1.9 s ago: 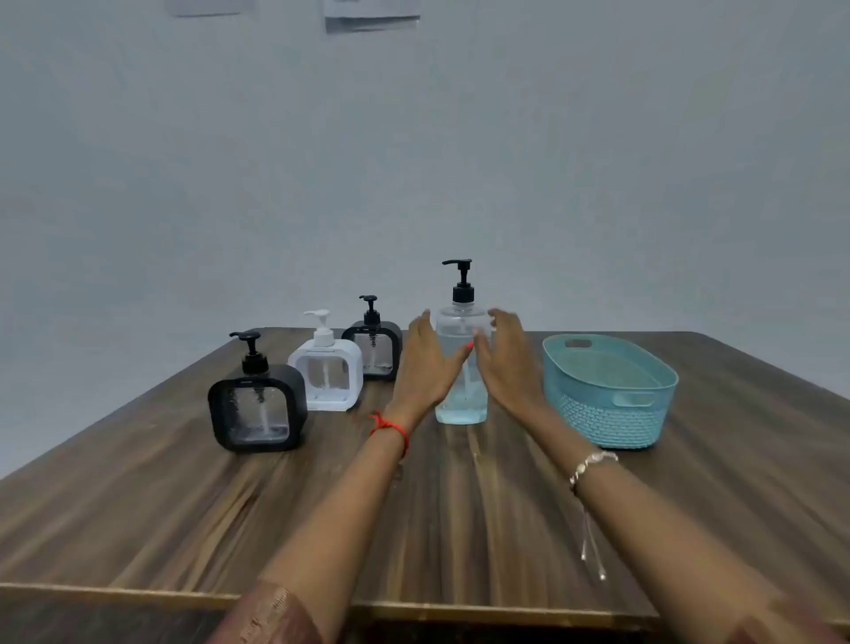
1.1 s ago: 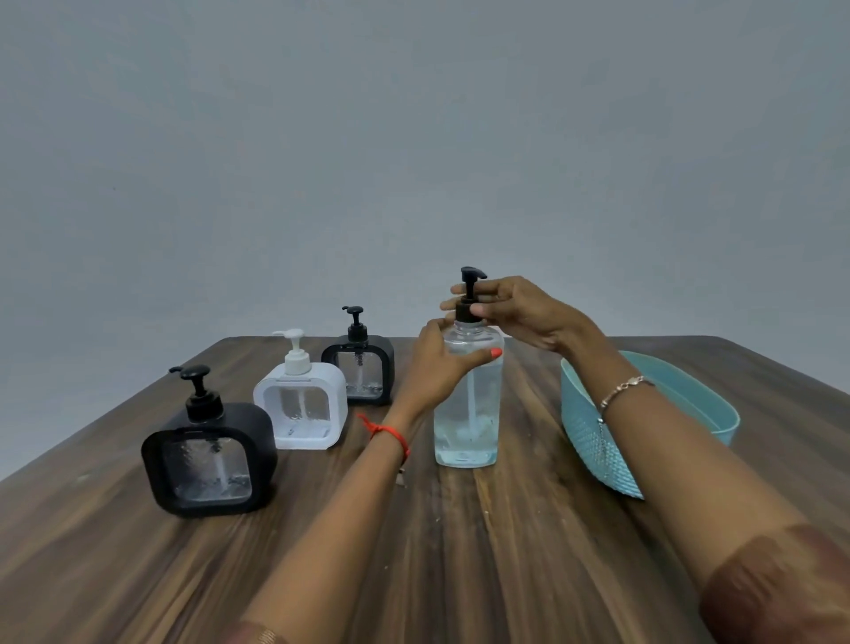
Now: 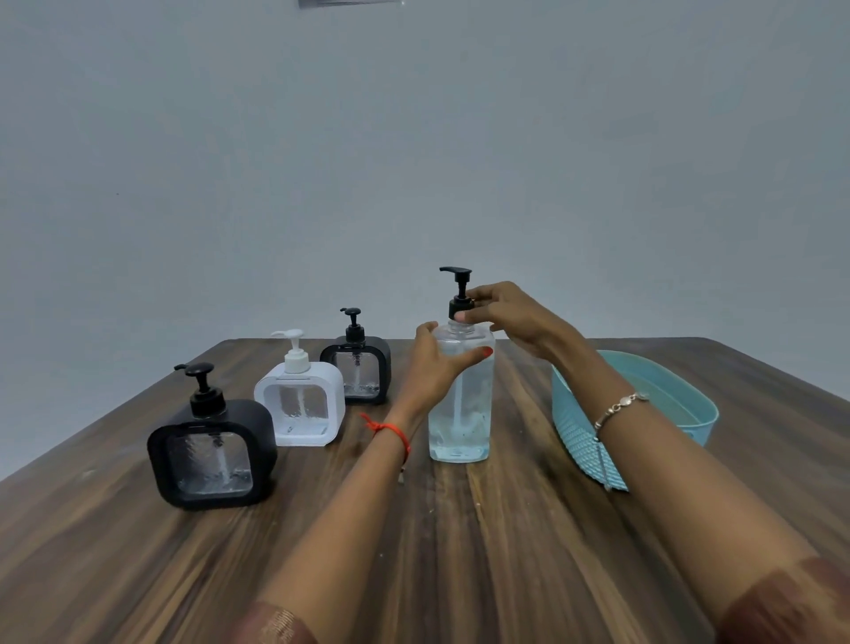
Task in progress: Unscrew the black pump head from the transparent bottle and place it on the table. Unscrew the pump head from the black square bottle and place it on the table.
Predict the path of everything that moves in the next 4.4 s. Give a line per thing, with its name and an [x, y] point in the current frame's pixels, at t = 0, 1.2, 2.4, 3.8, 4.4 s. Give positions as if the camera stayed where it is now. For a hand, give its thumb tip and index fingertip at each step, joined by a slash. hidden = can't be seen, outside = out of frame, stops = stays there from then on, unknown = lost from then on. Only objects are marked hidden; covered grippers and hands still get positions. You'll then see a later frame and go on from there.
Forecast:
tall transparent bottle: [461, 394] [462, 394] [464, 395] [448, 430] [448, 430]
black pump head with long tube: [461, 305] [463, 305] [515, 139] [552, 499] [552, 499]
left hand: [487, 350]/[443, 324] [488, 349]/[440, 320] [489, 351]/[441, 324] [312, 333]/[307, 333] [221, 451]/[192, 427]
right hand: [457, 317]/[454, 306] [450, 310]/[452, 303] [491, 140]/[506, 159] [398, 404]/[365, 381] [237, 450]/[257, 426]

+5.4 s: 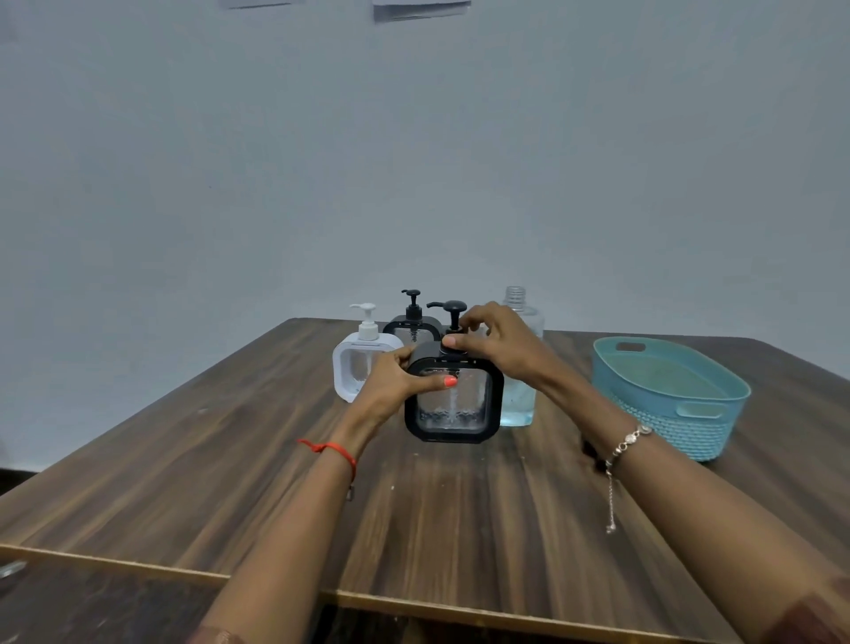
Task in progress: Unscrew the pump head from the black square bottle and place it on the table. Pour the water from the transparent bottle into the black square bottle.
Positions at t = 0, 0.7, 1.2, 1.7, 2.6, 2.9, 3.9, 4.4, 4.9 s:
tall transparent bottle: [519, 385] [519, 385] [519, 385] [519, 385] [519, 385] [519, 385] [515, 353] [517, 349] [555, 328]
black square bottle: [453, 394] [471, 443] [450, 384] [449, 388] [419, 382] [422, 383] [442, 366] [438, 364] [452, 348]
black pump head with short tube: [454, 333] [463, 355] [454, 318] [453, 325] [493, 472] [484, 466] stops
left hand: [454, 384]/[449, 358] [443, 420]/[470, 392] [453, 364]/[442, 343] [452, 372]/[442, 353] [428, 367]/[405, 352] [428, 367]/[407, 354] [445, 344]/[427, 333] [445, 347]/[423, 333] [469, 332]/[438, 318]
right hand: [443, 337]/[450, 335] [454, 345]/[417, 346] [440, 333]/[441, 319] [458, 330]/[451, 314] [508, 464]/[462, 451] [501, 464]/[457, 441] [494, 350]/[504, 320] [491, 343]/[514, 320] [510, 334]/[541, 287]

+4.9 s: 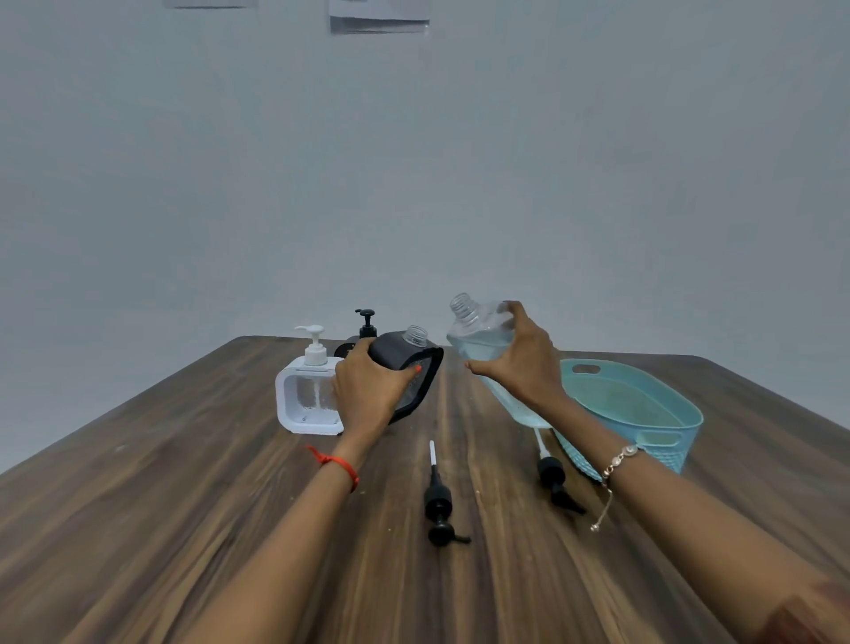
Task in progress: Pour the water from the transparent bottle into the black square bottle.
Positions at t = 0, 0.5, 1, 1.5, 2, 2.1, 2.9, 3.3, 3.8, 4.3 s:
tall transparent bottle: [502, 364] [512, 355] [511, 355] [511, 352] [518, 353] stops
black square bottle: [404, 374] [400, 369] [398, 370] [398, 376] [405, 380] [406, 381] [413, 384] [412, 388] stops
left hand: [421, 359]/[388, 344] [418, 358]/[384, 341] [424, 357]/[385, 343] [420, 362]/[385, 346] [426, 367]/[389, 351] [427, 368]/[391, 351] stops
right hand: [464, 362]/[495, 312] [468, 363]/[483, 305] [467, 369]/[475, 309] [475, 367]/[472, 308] [481, 368]/[476, 307] stops

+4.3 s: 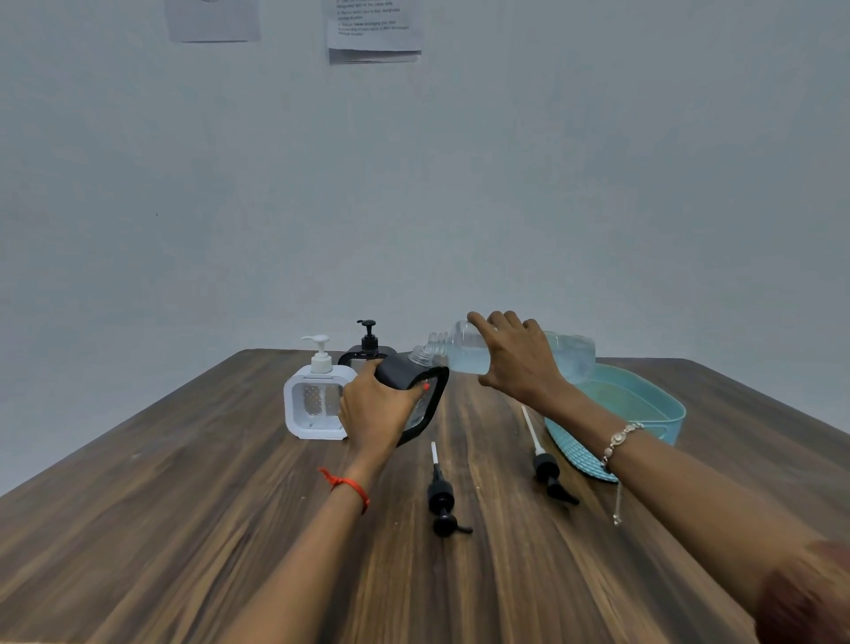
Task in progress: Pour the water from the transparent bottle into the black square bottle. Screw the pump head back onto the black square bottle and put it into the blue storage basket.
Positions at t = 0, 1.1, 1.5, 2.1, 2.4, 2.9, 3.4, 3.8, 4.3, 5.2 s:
tall transparent bottle: [515, 352] [516, 354] [515, 352] [484, 371] [483, 391] [494, 408] stops
black square bottle: [412, 394] [412, 400] [411, 398] [407, 397] [405, 402] [403, 395] [396, 404] [419, 399] stops
black pump head with short tube: [441, 497] [441, 497] [441, 497] [441, 497] [441, 497] [441, 497] [435, 411] [442, 269] [426, 333] [423, 339]
left hand: [430, 376]/[394, 364] [430, 379]/[395, 364] [428, 377]/[395, 361] [418, 377]/[389, 364] [413, 385]/[386, 365] [406, 382]/[384, 359] [399, 390]/[377, 366] [419, 386]/[401, 358] [425, 376]/[411, 353] [420, 383]/[411, 358]
right hand: [484, 371]/[472, 314] [483, 371]/[469, 315] [481, 371]/[469, 313] [461, 366]/[483, 329] [467, 388]/[479, 352] [473, 393]/[459, 388] [433, 442]/[420, 427] [430, 274]/[432, 258] [420, 323]/[422, 331] [411, 352]/[416, 342]

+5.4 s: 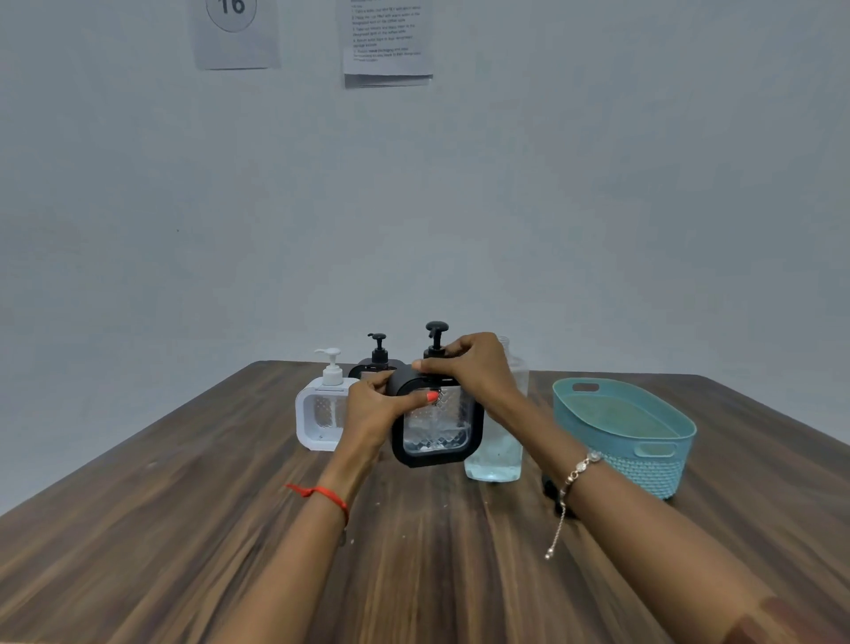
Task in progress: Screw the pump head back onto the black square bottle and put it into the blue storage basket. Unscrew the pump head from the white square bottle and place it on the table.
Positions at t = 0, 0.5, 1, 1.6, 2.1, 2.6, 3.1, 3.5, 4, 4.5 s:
black square bottle: [436, 418] [440, 417] [452, 419] [534, 410] [635, 382] [637, 421] [631, 434] stops
black pump head with short tube: [436, 357] [442, 354] [458, 356] [542, 349] [642, 329] [645, 379] [637, 402] stops
left hand: [435, 399]/[421, 378] [449, 398]/[427, 379] [461, 399]/[439, 379] [544, 393]/[525, 369] [617, 355]/[617, 342] [624, 398]/[621, 390] [612, 414]/[609, 423] [633, 408]/[614, 383] [487, 350]/[476, 324] [333, 395]/[307, 378]
right hand: [408, 367]/[437, 370] [417, 353]/[452, 361] [436, 353]/[453, 354] [563, 393]/[546, 350] [668, 373]/[649, 323] [669, 419]/[651, 382] [665, 437]/[645, 402] [680, 398]/[672, 370] [503, 329]/[499, 298] [352, 392]/[360, 376]

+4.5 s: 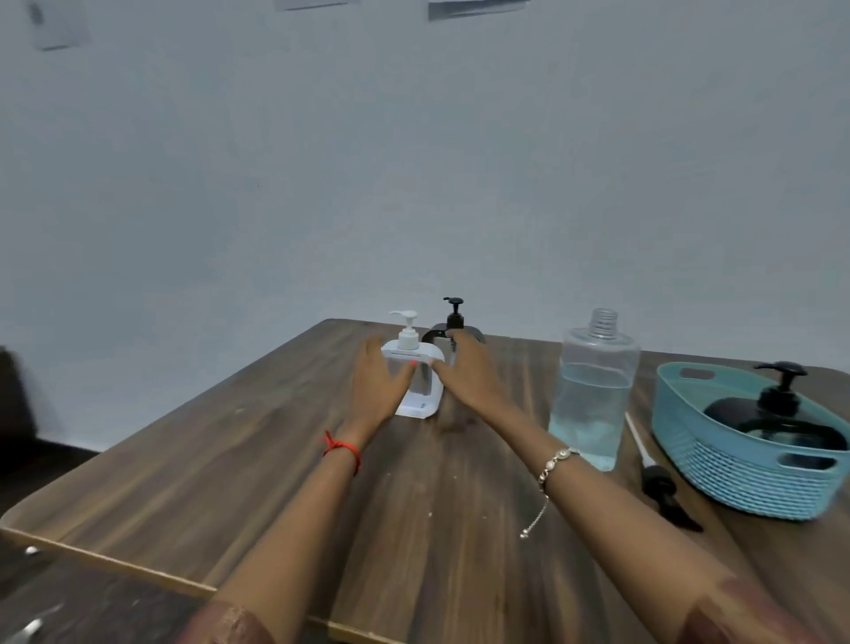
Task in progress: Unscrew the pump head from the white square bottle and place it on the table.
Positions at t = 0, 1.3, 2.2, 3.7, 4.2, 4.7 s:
white square bottle: [413, 378] [485, 393] [497, 381] [494, 381] [474, 381] [448, 374]
white pump head: [408, 337] [493, 333] [507, 320] [510, 306] [581, 240] [503, 467]
left hand: [412, 360]/[384, 341] [491, 384]/[470, 357] [508, 369]/[489, 339] [504, 369]/[482, 341] [486, 368]/[462, 341] [462, 358]/[433, 339]
right hand: [432, 359]/[440, 343] [468, 341]/[496, 353] [509, 330]/[513, 307] [509, 315]/[505, 295] [564, 247]/[573, 229] [495, 493]/[496, 455]

